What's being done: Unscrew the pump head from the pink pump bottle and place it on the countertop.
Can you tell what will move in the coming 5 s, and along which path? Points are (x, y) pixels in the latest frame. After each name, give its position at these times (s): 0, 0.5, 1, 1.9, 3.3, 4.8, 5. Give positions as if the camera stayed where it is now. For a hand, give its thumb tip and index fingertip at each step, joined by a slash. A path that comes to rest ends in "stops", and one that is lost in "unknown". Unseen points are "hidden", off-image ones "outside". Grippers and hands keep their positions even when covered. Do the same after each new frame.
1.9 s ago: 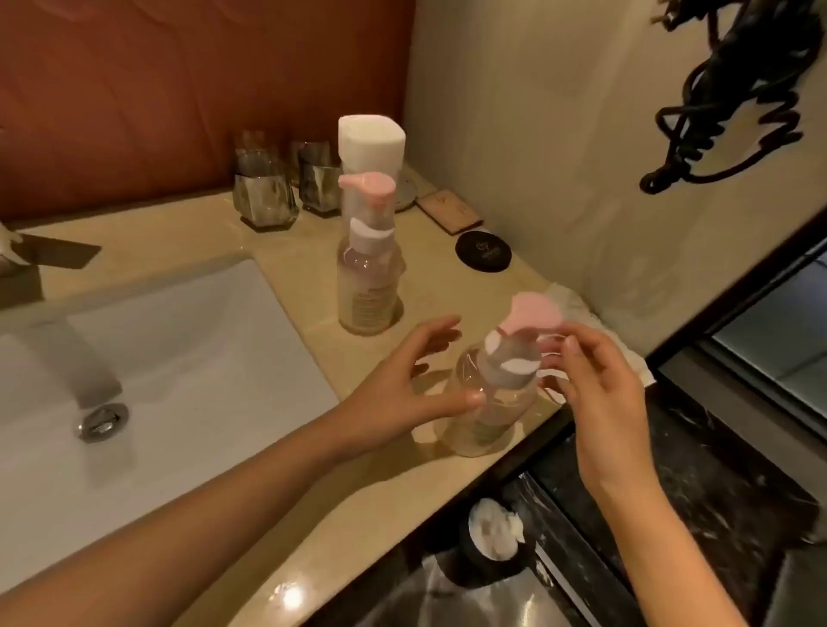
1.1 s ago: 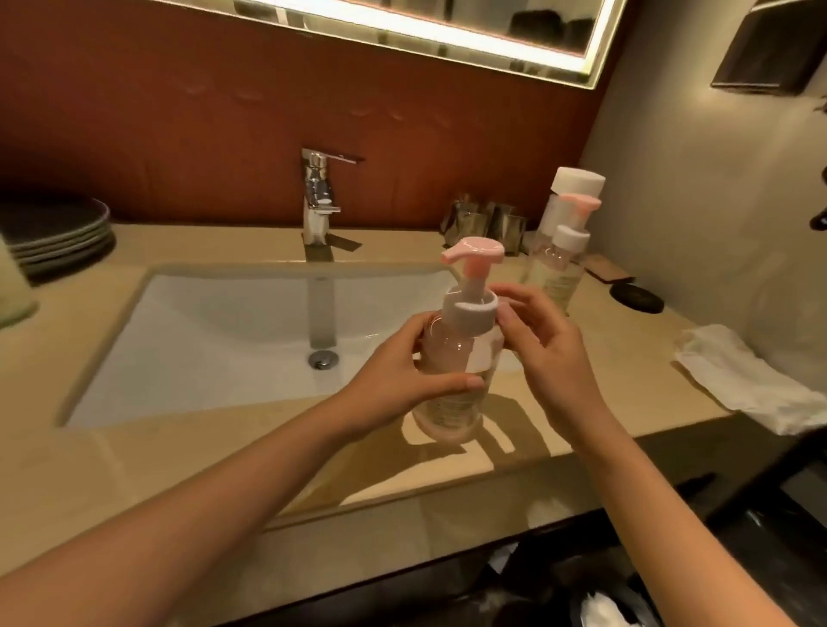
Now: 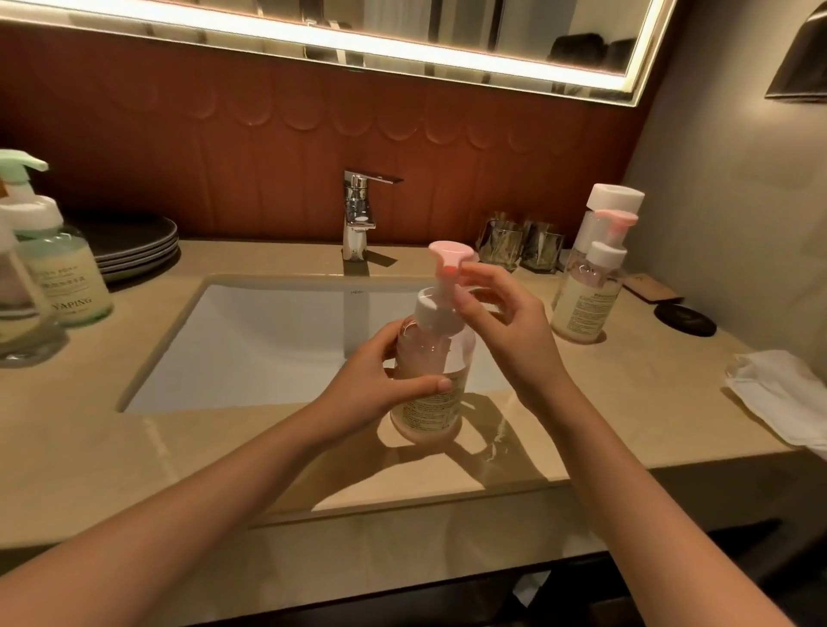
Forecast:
clear pink bottle: (432, 378) (434, 378) (433, 379) (434, 380) (434, 379) (522, 377) (573, 369)
pink pump head with white collar: (445, 288) (445, 286) (446, 285) (446, 288) (447, 286) (744, 247) (694, 315)
left hand: (448, 375)/(428, 314) (446, 375)/(428, 314) (445, 386)/(426, 314) (446, 385)/(426, 315) (446, 387)/(425, 316) (535, 394)/(517, 318) (590, 383)/(569, 314)
right hand: (447, 284)/(452, 262) (440, 294)/(450, 250) (436, 288)/(441, 253) (445, 295)/(449, 257) (445, 312)/(450, 271) (746, 242)/(723, 247) (678, 313)/(682, 321)

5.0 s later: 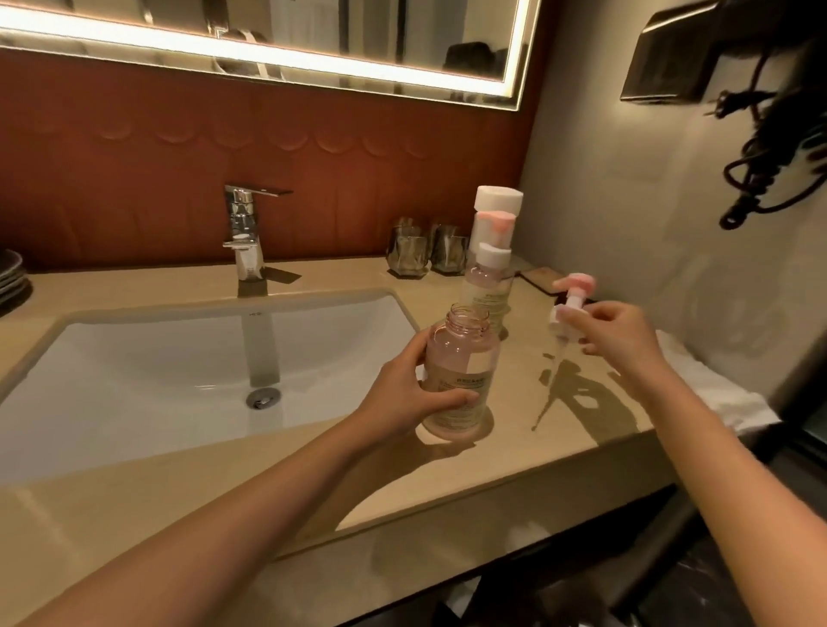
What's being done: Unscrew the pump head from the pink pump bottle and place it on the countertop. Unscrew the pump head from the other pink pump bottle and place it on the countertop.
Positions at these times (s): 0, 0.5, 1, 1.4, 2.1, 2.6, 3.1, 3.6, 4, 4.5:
clear pink bottle: (460, 378) (535, 342) (534, 346) (543, 339) stops
pink pump head with white collar: (572, 309) (581, 346) (586, 351) stops
clear pink bottle: (487, 292) (487, 292) (487, 292) (486, 304) (430, 359) (356, 400) stops
pink pump head with white collar: (495, 240) (495, 240) (495, 240) (495, 240) (438, 268) (352, 306) stops
left hand: (476, 389)/(455, 321) (560, 355)/(522, 289) (488, 309)/(455, 265) (499, 314)/(471, 265) (444, 369)/(419, 306) (367, 410)/(347, 336) (369, 412)/(344, 339) stops
right hand: (557, 309)/(563, 315) (576, 336)/(583, 351) (537, 331)/(577, 301) (530, 341)/(576, 300) (457, 288)/(473, 272) (347, 321)/(363, 295) (361, 314)/(360, 285) (358, 311)/(366, 269) (350, 316)/(358, 278) (346, 319)/(356, 277)

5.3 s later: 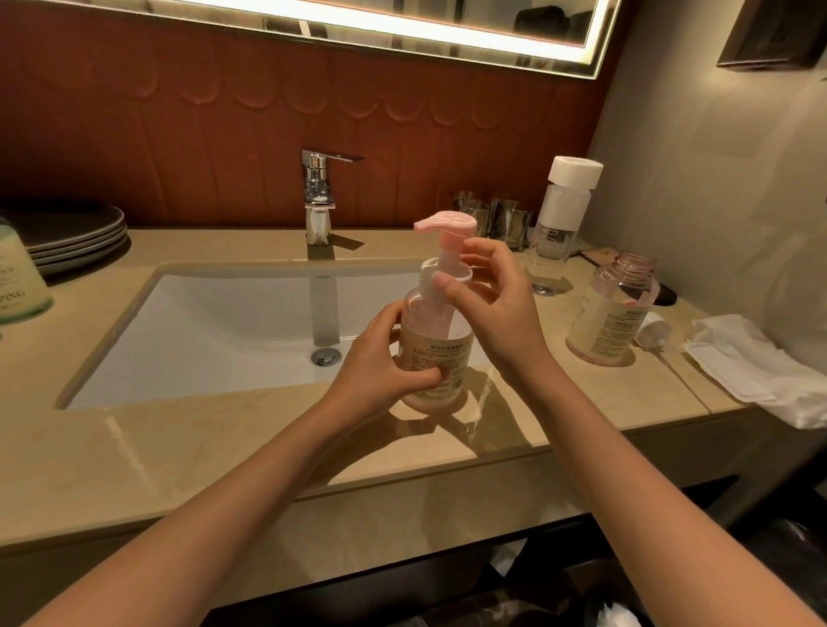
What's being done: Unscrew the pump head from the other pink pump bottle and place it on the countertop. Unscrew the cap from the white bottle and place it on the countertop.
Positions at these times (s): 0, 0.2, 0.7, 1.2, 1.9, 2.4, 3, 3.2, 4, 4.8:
clear pink bottle: (435, 356) (437, 355) (436, 355) (436, 354) (435, 355) (439, 346) (540, 338) (579, 327) (585, 290) (585, 290)
pink pump head with white collar: (448, 257) (451, 258) (451, 258) (452, 257) (447, 256) (470, 222) (730, 268) (692, 314) (654, 315) (656, 327)
tall white and clear bottle: (558, 237) (558, 237) (558, 237) (558, 237) (558, 237) (558, 237) (558, 237) (558, 237) (558, 230) (511, 223)
white bottle cap: (575, 172) (575, 172) (575, 172) (575, 172) (575, 172) (575, 172) (575, 172) (575, 172) (577, 172) (530, 147)
left hand: (446, 366)/(422, 295) (448, 365)/(423, 296) (445, 366)/(421, 295) (443, 368)/(423, 297) (445, 368)/(424, 298) (448, 369)/(424, 298) (535, 361)/(513, 290) (576, 351)/(549, 280) (566, 246)/(523, 212) (531, 231)/(507, 198)
right hand: (436, 270)/(452, 242) (454, 258)/(453, 230) (443, 267)/(452, 235) (434, 271)/(456, 232) (431, 278)/(453, 237) (449, 254)/(460, 213) (705, 266)/(699, 278) (669, 310)/(674, 314) (644, 306)/(652, 305) (675, 211)/(667, 208)

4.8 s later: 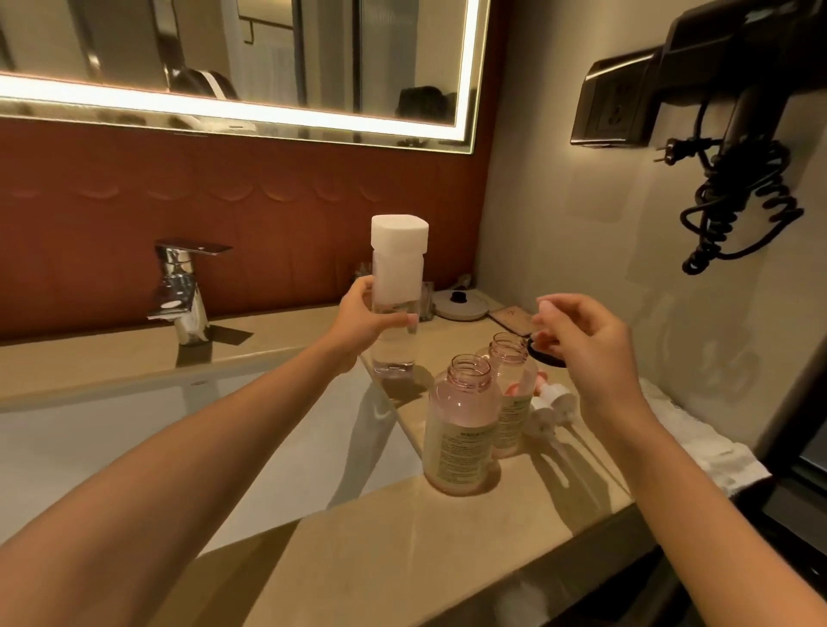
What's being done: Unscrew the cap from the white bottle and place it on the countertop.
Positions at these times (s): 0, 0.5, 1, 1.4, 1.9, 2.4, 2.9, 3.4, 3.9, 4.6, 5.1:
tall white and clear bottle: (395, 310) (194, 444) (164, 529) (150, 538) (169, 521) (170, 518) (161, 526) (163, 524) (171, 519) stops
white bottle cap: (399, 234) (188, 307) (147, 377) (138, 384) (130, 384) (130, 380) (118, 381) (126, 378) (125, 384) (116, 387) (112, 389)
left hand: (417, 318)/(390, 283) (238, 447)/(218, 367) (220, 524)/(191, 425) (203, 547)/(188, 431) (211, 542)/(196, 452) (210, 546)/(202, 455) (204, 559)/(200, 454) (208, 552)/(199, 457) (211, 548)/(199, 451) (206, 558)/(201, 455) (208, 553)/(200, 460)
right hand: (545, 301)/(538, 298) (226, 279)/(268, 262) (82, 359)/(161, 294) (85, 369)/(153, 307) (74, 376)/(154, 290) (43, 381)/(139, 261) (42, 398)/(99, 310) (47, 365)/(129, 307) (45, 369)/(97, 290) (36, 398)/(84, 304) (12, 370)/(78, 242)

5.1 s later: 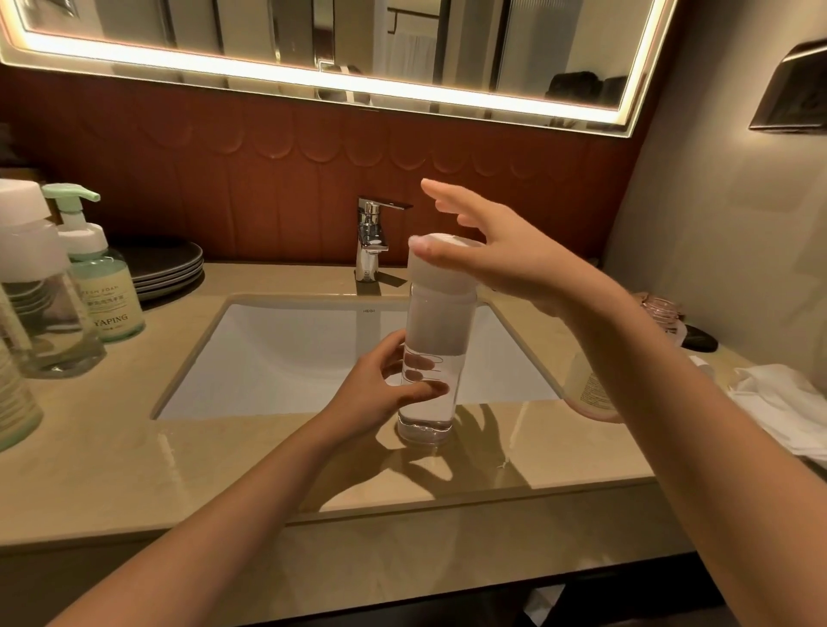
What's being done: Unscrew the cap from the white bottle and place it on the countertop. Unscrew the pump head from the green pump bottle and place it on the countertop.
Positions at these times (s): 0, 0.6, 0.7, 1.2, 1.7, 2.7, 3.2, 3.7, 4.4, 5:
tall white and clear bottle: (434, 356) (434, 356) (434, 356) (435, 355) (434, 354) (489, 346) (570, 294) (591, 288) stops
white bottle cap: (442, 259) (444, 255) (441, 255) (440, 256) (441, 257) (584, 348) (658, 412) (658, 410) hidden hidden
left hand: (446, 386)/(430, 336) (448, 384)/(433, 338) (448, 385)/(434, 340) (450, 384)/(432, 335) (449, 385)/(430, 338) (494, 376)/(479, 327) (572, 319)/(553, 282) (584, 320)/(575, 288) (496, 314)/(481, 288) (138, 338)/(124, 320)
right hand: (408, 237)/(420, 174) (397, 246)/(423, 196) (397, 252)/(423, 219) (395, 251)/(421, 206) (398, 253)/(417, 221) (555, 353)/(574, 307) (620, 411)/(653, 380) (619, 410)/(651, 372) (610, 377)/(619, 349) (218, 353)/(229, 329)

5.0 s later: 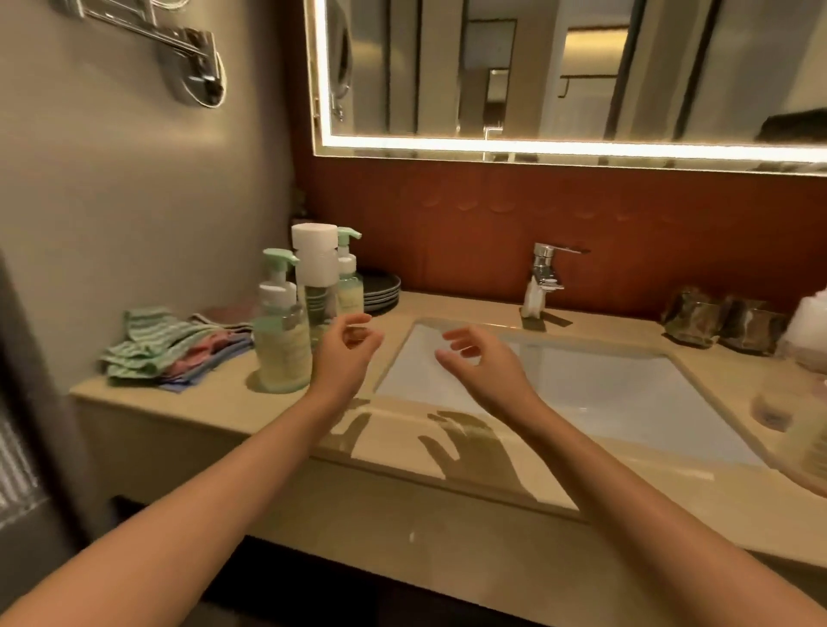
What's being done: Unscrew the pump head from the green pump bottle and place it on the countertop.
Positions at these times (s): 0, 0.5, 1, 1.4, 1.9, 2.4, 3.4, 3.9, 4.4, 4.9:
clear green bottle: (282, 349) (282, 349) (306, 365) (309, 373) stops
green pump head with white collar: (278, 278) (278, 278) (301, 284) stops
left hand: (382, 327)/(374, 314) (293, 332)/(230, 305) (320, 348)/(290, 322) (325, 358)/(292, 328) stops
right hand: (435, 343)/(440, 329) (317, 313)/(324, 307) (276, 290)/(305, 279) (284, 290)/(307, 277) (275, 294)/(309, 271) (278, 297)/(304, 280) (289, 298)/(305, 277) (291, 298)/(302, 270) (293, 300)/(301, 275) (291, 302)/(298, 281)

